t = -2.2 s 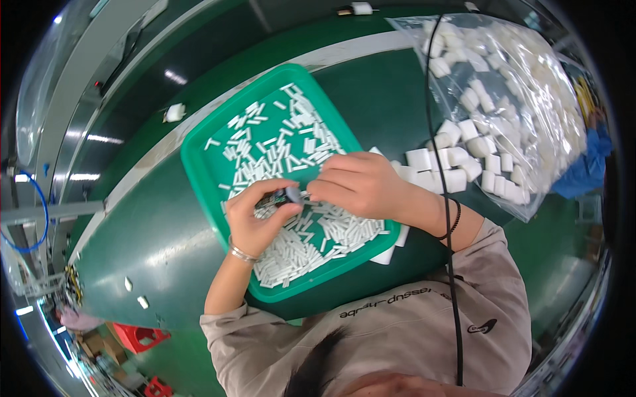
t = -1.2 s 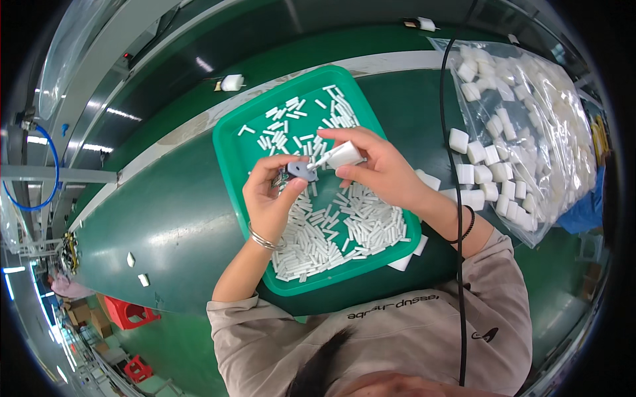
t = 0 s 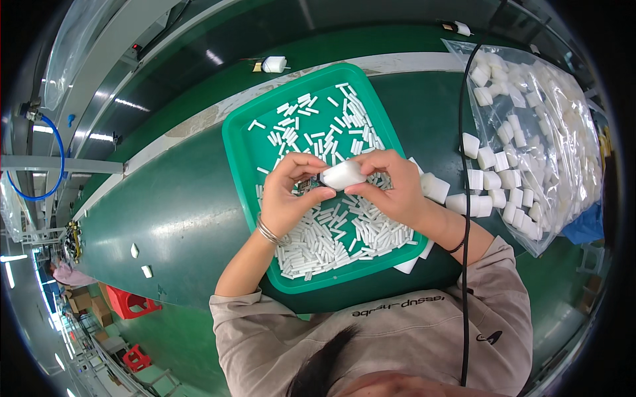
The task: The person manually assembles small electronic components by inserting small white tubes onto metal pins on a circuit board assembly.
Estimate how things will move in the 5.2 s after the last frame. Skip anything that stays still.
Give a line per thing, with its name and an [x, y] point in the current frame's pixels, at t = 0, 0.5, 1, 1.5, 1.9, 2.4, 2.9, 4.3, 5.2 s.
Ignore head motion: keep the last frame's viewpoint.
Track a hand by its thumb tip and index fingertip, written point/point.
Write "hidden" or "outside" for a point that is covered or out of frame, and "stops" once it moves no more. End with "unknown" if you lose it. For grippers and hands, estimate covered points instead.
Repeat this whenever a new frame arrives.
black circuit board assembly with metal pin: [312, 181] [312, 177] [328, 173] [123, 168] [262, 163] stops
white foam cylinder: [342, 176] [342, 172] [360, 168] [126, 156] [262, 144] stops
left hand: [332, 191]/[318, 159] [332, 185]/[321, 159] [335, 184]/[333, 161] [180, 107]/[172, 109] [155, 130]/[143, 148] [236, 252]/[195, 255] [252, 273]/[216, 278] [205, 202]/[169, 198] [153, 108]/[147, 103]
right hand: [352, 185]/[360, 162] [356, 174]/[367, 169] [359, 176]/[361, 153] [343, 190]/[331, 169] [406, 278]/[422, 275] [531, 279]/[528, 277] [520, 299]/[507, 301] [383, 241]/[355, 217] [335, 224]/[331, 217]

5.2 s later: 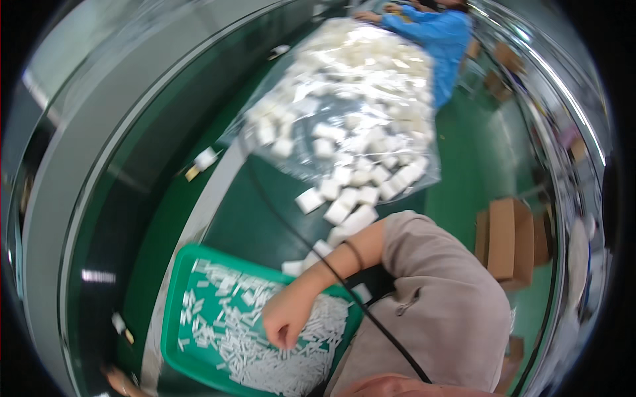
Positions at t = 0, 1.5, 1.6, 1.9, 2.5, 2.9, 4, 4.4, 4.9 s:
left hand: [109, 364]/[100, 363] [299, 368]/[280, 376] [298, 354]/[279, 369] [317, 379]/[300, 395] [318, 386]/outside [304, 369]/[286, 384] [305, 341]/[280, 350] [330, 351]/[266, 357] [319, 342]/[291, 345]
right hand: [297, 348]/[291, 345] [282, 318]/[271, 318] [283, 310]/[273, 309] [277, 331]/[269, 331] [296, 343]/[290, 338] [263, 315]/[254, 312] [301, 324]/[293, 322] [303, 319]/[299, 315] [314, 327]/[303, 324]

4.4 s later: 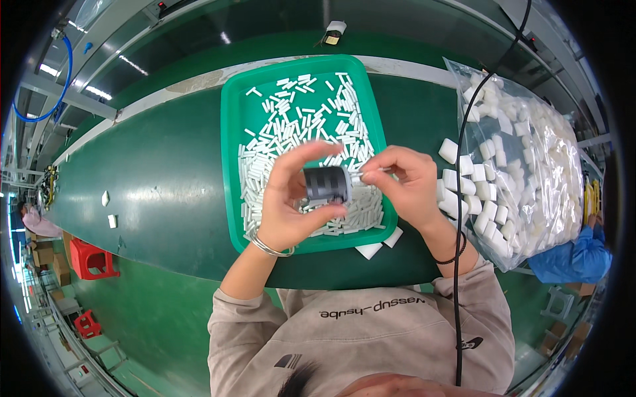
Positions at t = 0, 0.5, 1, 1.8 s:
black circuit board assembly with metal pin: [326, 185] [316, 183] [303, 181] [302, 174]
white foam cylinder: [449, 151] [449, 151] [450, 148] [344, 164]
left hand: [344, 212]/[320, 139] [346, 199]/[329, 173] [333, 191]/[317, 162] [332, 185]/[311, 156]
right hand: [366, 170]/[368, 165] [360, 187]/[362, 172] [448, 146]/[464, 134] [335, 184]/[345, 149]

